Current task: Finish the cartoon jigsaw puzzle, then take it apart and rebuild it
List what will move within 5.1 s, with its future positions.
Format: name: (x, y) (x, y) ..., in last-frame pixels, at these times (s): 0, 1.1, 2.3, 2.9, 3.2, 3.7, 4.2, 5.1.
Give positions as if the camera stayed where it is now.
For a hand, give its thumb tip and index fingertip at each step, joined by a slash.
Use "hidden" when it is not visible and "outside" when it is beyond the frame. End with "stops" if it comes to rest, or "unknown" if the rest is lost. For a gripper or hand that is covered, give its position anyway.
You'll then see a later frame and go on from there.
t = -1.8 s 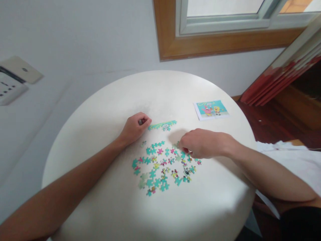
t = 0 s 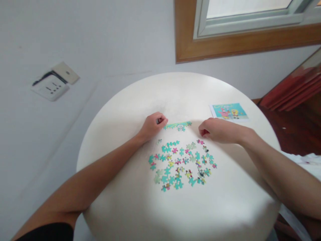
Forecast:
left hand: (167, 120)/(166, 124) (166, 120)/(165, 124) (167, 120)/(165, 124) (167, 120)/(165, 124) (167, 121)/(166, 124) (170, 144)/(170, 145) (170, 159)/(170, 158) (170, 160)/(169, 161)
right hand: (208, 135)/(207, 138) (207, 135)/(208, 139) (202, 136)/(207, 139) (200, 133)/(207, 138) stops

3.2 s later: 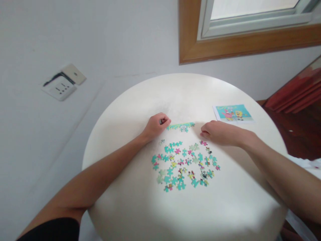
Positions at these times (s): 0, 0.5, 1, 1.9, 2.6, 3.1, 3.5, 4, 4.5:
yellow patterned puzzle piece: (172, 158) (172, 158) (172, 158) (171, 158) (181, 133) (181, 130) (179, 129) (178, 129) (182, 127)
left hand: (169, 121)/(168, 125) (172, 145)/(172, 145) (172, 160)/(172, 159) (172, 160)/(172, 161) (180, 136)/(182, 134) (180, 134)/(180, 130) (178, 129)/(179, 130) (177, 130)/(179, 130) (179, 129)/(180, 126)
right hand: (202, 134)/(209, 139) (203, 134)/(209, 139) (202, 135)/(210, 140) (201, 136)/(209, 140) (184, 134)/(186, 137) (181, 132)/(184, 130) (190, 123)/(188, 123) (190, 125)/(186, 126) (183, 126)/(182, 126)

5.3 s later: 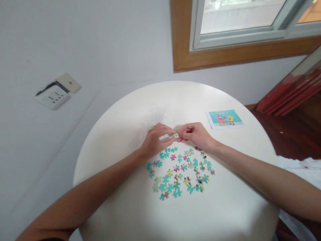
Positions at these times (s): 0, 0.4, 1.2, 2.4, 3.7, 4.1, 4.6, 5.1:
yellow patterned puzzle piece: (176, 135) (173, 161) hidden hidden (166, 164) stops
teal puzzle piece with pink and orange patch: (165, 195) (165, 195) (165, 195) hidden (177, 135) (177, 135) (178, 139) (176, 137)
left hand: (175, 137)/(177, 134) (170, 161)/(174, 164) (169, 182)/(164, 188) (166, 197)/(162, 201) (176, 137)/(173, 135) (177, 141)/(175, 138) (175, 143)/(178, 138) (175, 142)/(174, 138)
right hand: (178, 135)/(178, 135) (182, 128)/(183, 130) (182, 129)/(182, 133) (182, 129)/(183, 132) (179, 135)/(178, 136) (178, 135)/(178, 137) (180, 139)/(181, 141) (180, 135)/(181, 137)

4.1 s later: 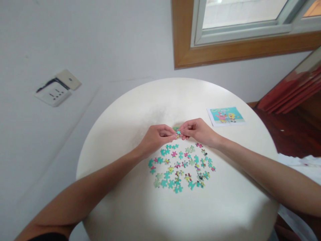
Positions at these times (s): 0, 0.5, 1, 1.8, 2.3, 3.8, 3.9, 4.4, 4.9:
right hand: (179, 132)/(179, 134) (181, 136)/(181, 139) (181, 133)/(181, 135) (185, 127)/(183, 130) (185, 130)/(180, 132) (185, 130)/(181, 132) (185, 130)/(181, 132) (180, 132)/(179, 133) (180, 130)/(181, 130)

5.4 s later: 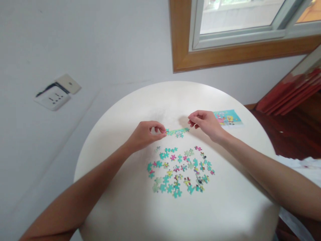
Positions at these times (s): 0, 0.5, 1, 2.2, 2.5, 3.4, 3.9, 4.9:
teal puzzle piece with pink and orange patch: (167, 131) (168, 159) (150, 153) stops
left hand: (166, 136)/(165, 134) (168, 159)/(171, 161) (150, 152)/(148, 150) (166, 144)/(168, 148) (168, 131)/(168, 133) (171, 137)/(171, 130) (171, 133)/(170, 130) (167, 128)/(168, 129)
right hand: (190, 118)/(189, 120) (188, 120)/(188, 123) (188, 122)/(188, 125) (188, 124)/(188, 128) (188, 126)/(187, 130) (187, 133)/(185, 134) (186, 132)/(183, 131) (212, 167)/(203, 168)

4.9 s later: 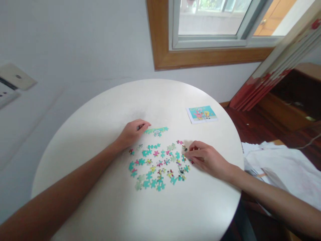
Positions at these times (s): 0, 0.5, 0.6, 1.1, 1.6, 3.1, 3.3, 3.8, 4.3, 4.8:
left hand: (149, 126)/(151, 127) (149, 126)/(150, 127) (149, 126)/(150, 127) (148, 126)/(151, 127) (148, 126)/(151, 128) (130, 154)/(129, 152) (130, 154)/(129, 152) (138, 145)/(137, 146) (137, 168)/(141, 166) (139, 166)/(143, 165)
right hand: (192, 158)/(184, 160) (198, 156)/(192, 154) (197, 158)/(192, 154) (189, 152)/(180, 150) (177, 149)/(169, 149) (165, 142)/(163, 147) (166, 141)/(163, 144) (169, 133)/(167, 136) stops

